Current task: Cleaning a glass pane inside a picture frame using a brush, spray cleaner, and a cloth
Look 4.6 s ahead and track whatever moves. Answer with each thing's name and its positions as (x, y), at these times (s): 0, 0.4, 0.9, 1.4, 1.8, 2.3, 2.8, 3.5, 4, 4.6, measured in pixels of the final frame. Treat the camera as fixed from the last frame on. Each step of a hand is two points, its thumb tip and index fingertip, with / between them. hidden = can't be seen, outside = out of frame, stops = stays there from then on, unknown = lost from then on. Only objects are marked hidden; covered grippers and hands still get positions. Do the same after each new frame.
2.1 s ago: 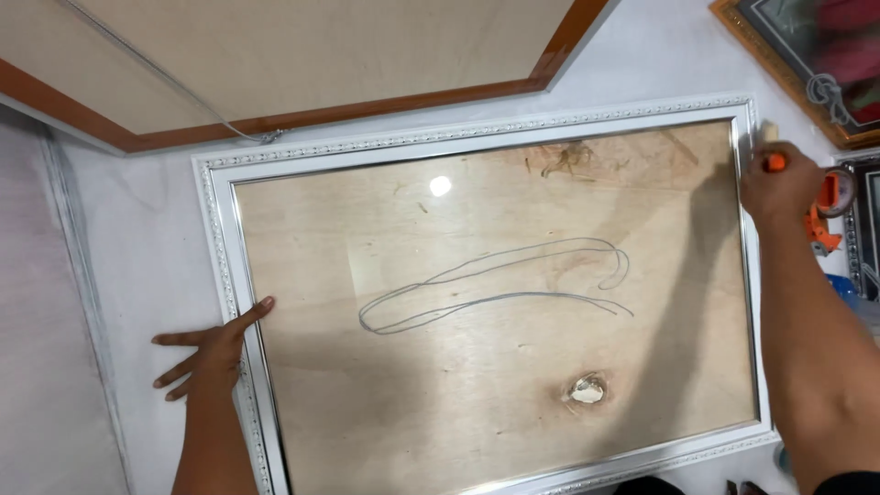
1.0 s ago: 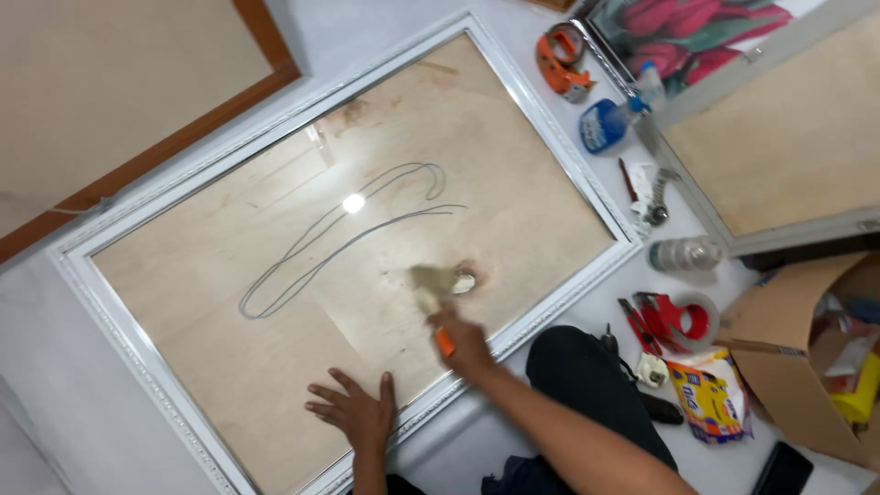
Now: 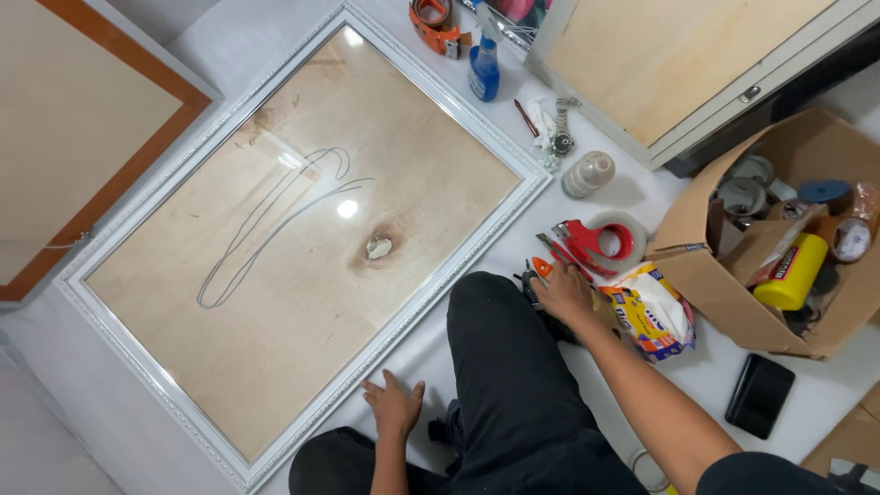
blue spray bottle: (484, 65) (484, 65) (481, 75) (442, 189) (380, 265) (319, 307) (377, 216) (379, 344) (394, 231) (316, 252)
left hand: (419, 385)/(383, 374) (441, 347)/(393, 367) (445, 339)/(380, 389) (448, 341)/(383, 389) (379, 363)/(376, 370) (321, 374)/(330, 375) (330, 377)/(336, 381) (356, 380)/(357, 382) (352, 378)/(351, 380) (359, 371)/(357, 372)
right hand: (534, 280)/(555, 269) (500, 164)/(514, 151) (480, 66)/(499, 29) (411, 167)/(428, 175) (340, 252)/(360, 258) (268, 304)/(295, 295) (348, 181)/(363, 182) (334, 335)/(356, 334) (368, 196)/(385, 199) (273, 235)/(291, 237)

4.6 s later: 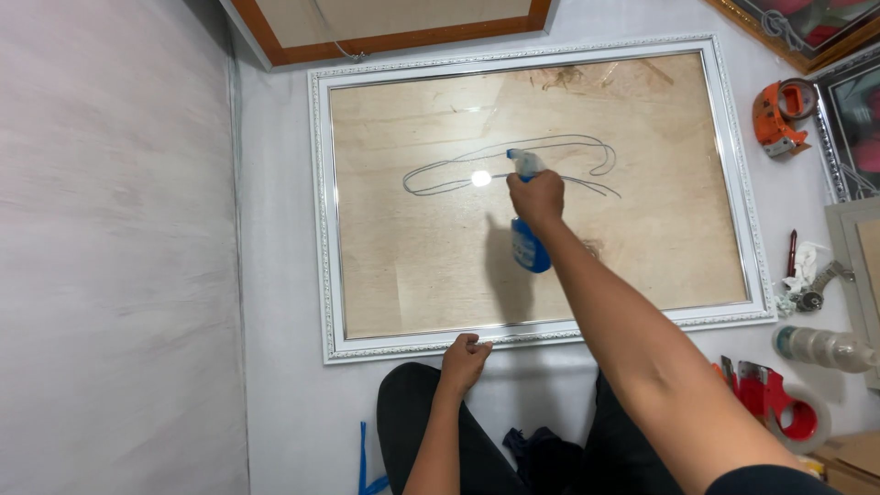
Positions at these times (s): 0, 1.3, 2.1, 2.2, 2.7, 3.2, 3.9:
blue spray bottle: (528, 220) outside (871, 393) stops
dark navy cloth with red and white print: (545, 458) (544, 465) (588, 423) (627, 459) (633, 397) (603, 284) (525, 254)
left hand: (494, 346)/(479, 341) (533, 443)/(525, 434) (556, 406)/(559, 393) (591, 439)/(594, 431) (501, 349)/(506, 319) (424, 226)/(442, 209) (477, 314)/(460, 288)
right hand: (511, 182)/(519, 192) outside (714, 405)/(726, 391) (630, 431)/(656, 360) (636, 327)/(641, 293) (688, 219)/(663, 196) (522, 310)/(535, 278)

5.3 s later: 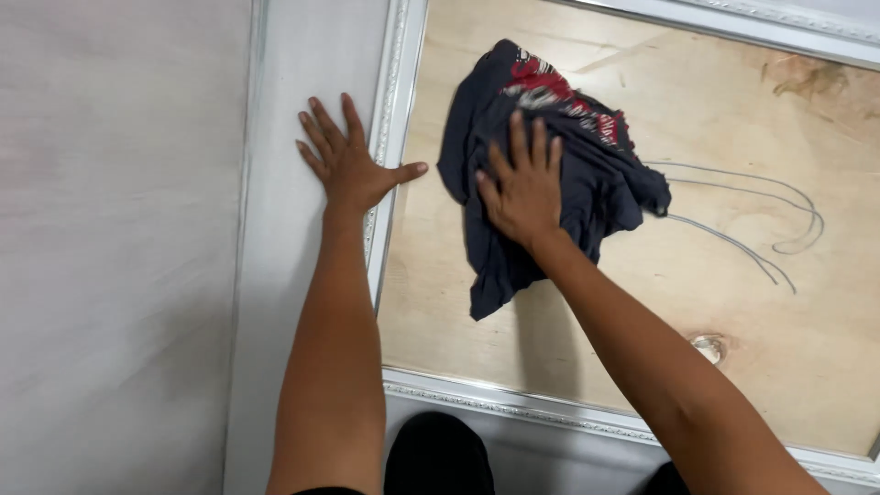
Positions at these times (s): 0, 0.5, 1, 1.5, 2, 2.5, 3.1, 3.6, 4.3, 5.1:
dark navy cloth with red and white print: (539, 165) (508, 88) (443, 317) (436, 144) (458, 20) (446, 105) (498, 205) (510, 251) (485, 243) (556, 202)
left hand: (428, 166)/(344, 94) (395, 125)/(334, 96) (395, 135)/(329, 105) (369, 107)/(327, 99) (366, 107)/(327, 97) (364, 103)/(325, 96) (380, 120)/(334, 101) (376, 120)/(331, 103) (541, 244)/(531, 198) (611, 179)/(587, 110)
right hand: (478, 176)/(491, 144) (478, 77)/(470, 35) (454, 341)/(420, 334) (425, 252)/(411, 221) (440, 51)/(428, 8) (425, 123)/(409, 74) (487, 205)/(476, 156) (481, 331)/(482, 279) (661, 411)/(710, 392) (691, 348)/(741, 326)

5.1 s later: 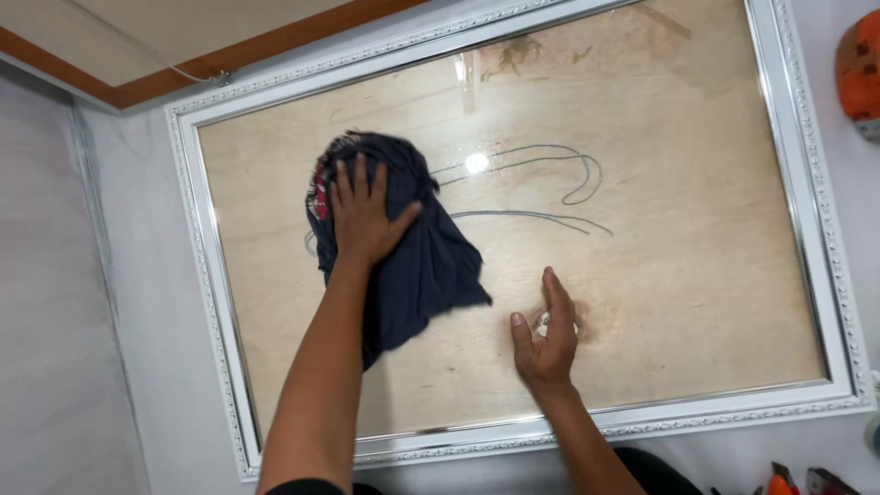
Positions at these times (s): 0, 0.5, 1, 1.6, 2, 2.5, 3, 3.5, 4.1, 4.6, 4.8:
dark navy cloth with red and white print: (389, 241) (449, 318) (395, 211) (503, 320) (635, 298) (693, 286) (631, 298) (663, 199) (634, 117) (629, 171) (633, 101)
left hand: (418, 205)/(378, 165) (487, 399)/(501, 342) (477, 210)/(431, 166) (491, 378)/(469, 333) (478, 436)/(413, 428) (528, 390)/(490, 345) (690, 321)/(675, 268) (730, 232)/(718, 174) (664, 171)/(667, 89) (665, 200)/(687, 120) (686, 156)/(661, 86)
right hand: (519, 313)/(548, 274) (533, 283)/(546, 251) (540, 274)/(550, 244) (526, 342)/(537, 299) (555, 299)/(598, 280) (677, 254)/(721, 239) (771, 237)/(758, 216) (787, 186)/(815, 167) (782, 202)/(803, 183) (778, 205)/(801, 187) (784, 205)/(809, 187)

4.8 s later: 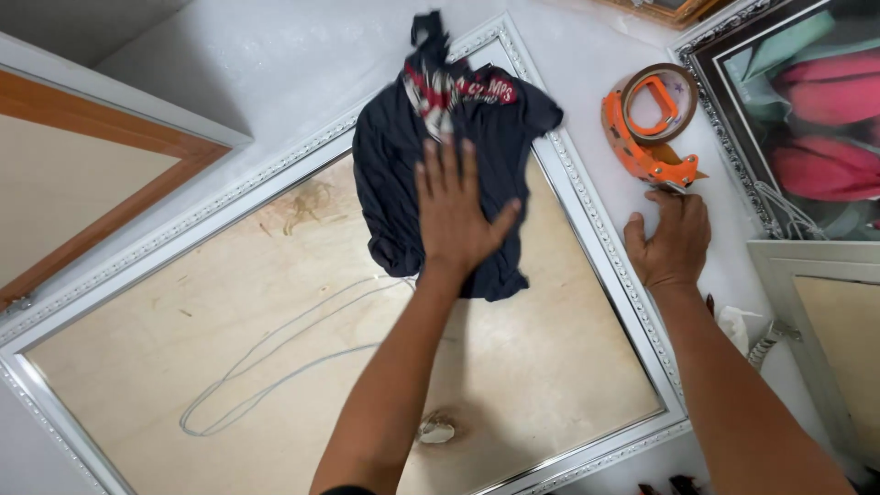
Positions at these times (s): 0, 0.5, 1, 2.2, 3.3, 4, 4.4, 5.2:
dark navy cloth with red and white print: (447, 165) (490, 179) (507, 330) (484, 300) (443, 289) (455, 376) (444, 268) (381, 215)
left hand: (519, 207)/(469, 142) (538, 198)/(507, 117) (495, 395)/(526, 342) (546, 358)/(559, 300) (506, 327)/(457, 283) (532, 413)/(471, 362) (505, 246)/(458, 201) (444, 242)/(404, 208)
right hand: (631, 217)/(648, 196) (636, 218)/(653, 196) (639, 220)/(651, 196) (646, 220)/(658, 196) (644, 207)/(657, 189) (636, 224)/(731, 220) (647, 217)/(742, 217) (637, 234)/(692, 234)

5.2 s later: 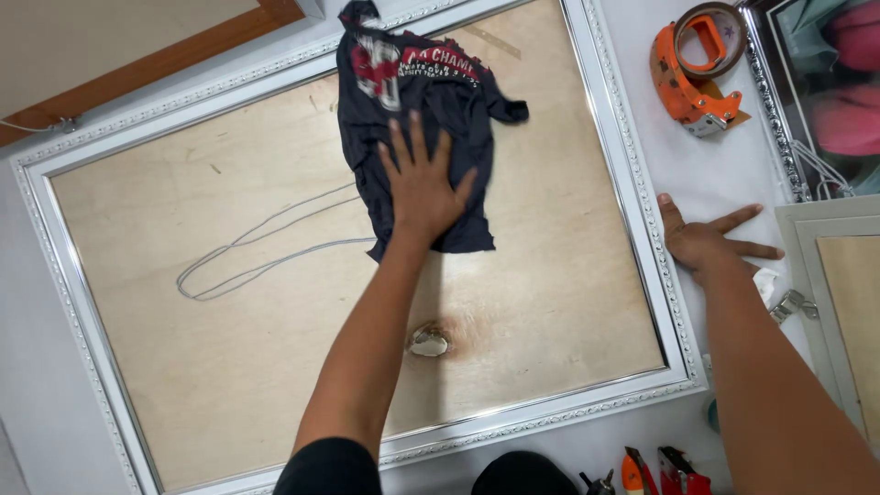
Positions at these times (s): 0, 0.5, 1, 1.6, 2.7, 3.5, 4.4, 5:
dark navy cloth with red and white print: (419, 131) (472, 268) (428, 270) (343, 123) (441, 310) (329, 265) (241, 411) (142, 219)
left hand: (475, 170)/(443, 131) (469, 277)/(484, 236) (481, 365)/(486, 323) (364, 115)/(333, 82) (231, 378)/(187, 360) (133, 365)/(60, 375) (127, 358)/(60, 368) (88, 359)/(69, 366)
right hand: (663, 195)/(714, 212) (664, 197)/(727, 212) (667, 192)/(726, 204) (673, 188)/(730, 206) (388, 351)/(398, 301) (308, 363)/(282, 334) (272, 480)/(242, 473) (152, 277)/(125, 240)

